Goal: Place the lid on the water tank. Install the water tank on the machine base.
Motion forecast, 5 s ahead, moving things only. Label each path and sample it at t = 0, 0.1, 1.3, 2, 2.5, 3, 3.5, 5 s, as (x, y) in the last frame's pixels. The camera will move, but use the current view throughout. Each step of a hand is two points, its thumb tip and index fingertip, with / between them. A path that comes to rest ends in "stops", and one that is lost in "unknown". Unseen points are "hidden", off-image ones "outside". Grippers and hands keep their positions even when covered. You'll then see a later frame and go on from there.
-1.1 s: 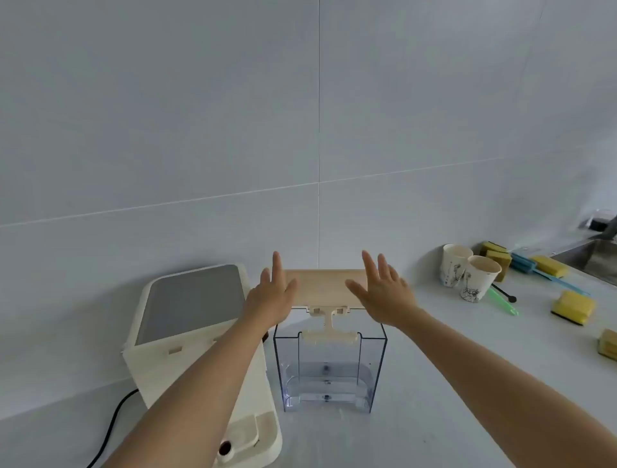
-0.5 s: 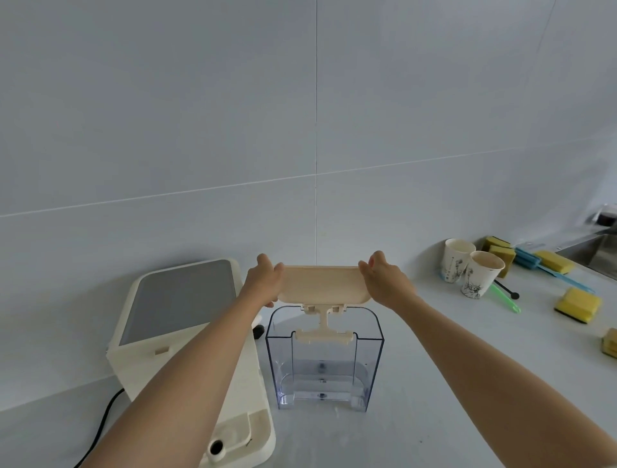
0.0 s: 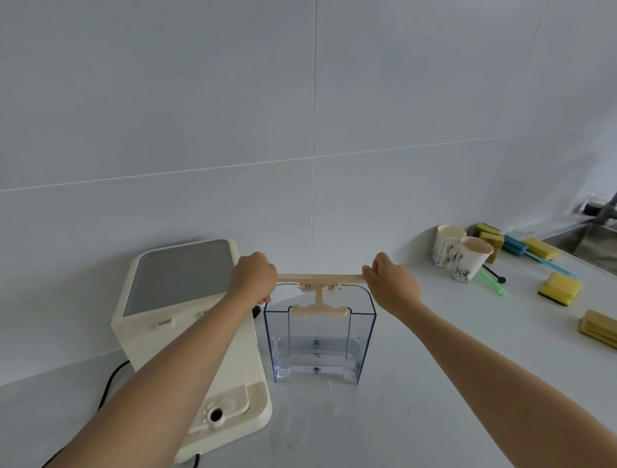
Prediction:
beige water tank lid: (320, 280) (321, 286) (316, 297) (326, 304) (327, 312) (329, 307) (329, 309) (333, 306)
clear plastic water tank: (319, 338) (319, 338) (320, 341) (326, 350) (327, 368) (329, 374) (327, 378) (331, 355)
left hand: (260, 267)/(264, 278) (261, 277)/(265, 288) (297, 299)/(266, 320) (303, 284)/(285, 296) (309, 281)/(311, 287) (365, 333)/(315, 299) (358, 342)/(310, 301) (317, 349)/(280, 299)
right hand: (371, 266)/(377, 274) (370, 276)/(376, 282) (340, 281)/(352, 272) (340, 311)/(360, 313) (320, 324)/(335, 319) (306, 281)/(307, 275) (308, 282)/(301, 278) (360, 320)/(380, 282)

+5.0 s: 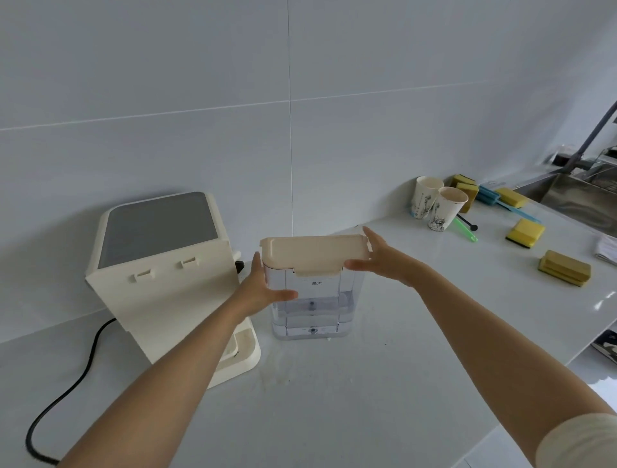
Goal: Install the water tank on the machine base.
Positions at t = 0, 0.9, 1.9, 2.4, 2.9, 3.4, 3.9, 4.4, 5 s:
beige water tank lid: (315, 253) (313, 256) (219, 246) (171, 244) (164, 250) (173, 262) (175, 265) stops
clear plastic water tank: (314, 299) (313, 301) (229, 311) (186, 312) (179, 316) (184, 324) (187, 326) stops
left hand: (300, 292)/(263, 250) (297, 301)/(274, 267) (199, 319)/(177, 282) (149, 319)/(135, 285) (143, 325)/(130, 290) (152, 332)/(135, 301) (157, 332)/(138, 298) (156, 336)/(140, 307) (155, 334)/(137, 312)
right hand: (341, 264)/(361, 228) (335, 308)/(343, 274) (257, 313)/(262, 270) (213, 311)/(220, 261) (208, 310)/(215, 263) (211, 321)/(220, 278) (213, 324)/(222, 279) (215, 325)/(225, 281) (213, 325)/(227, 282)

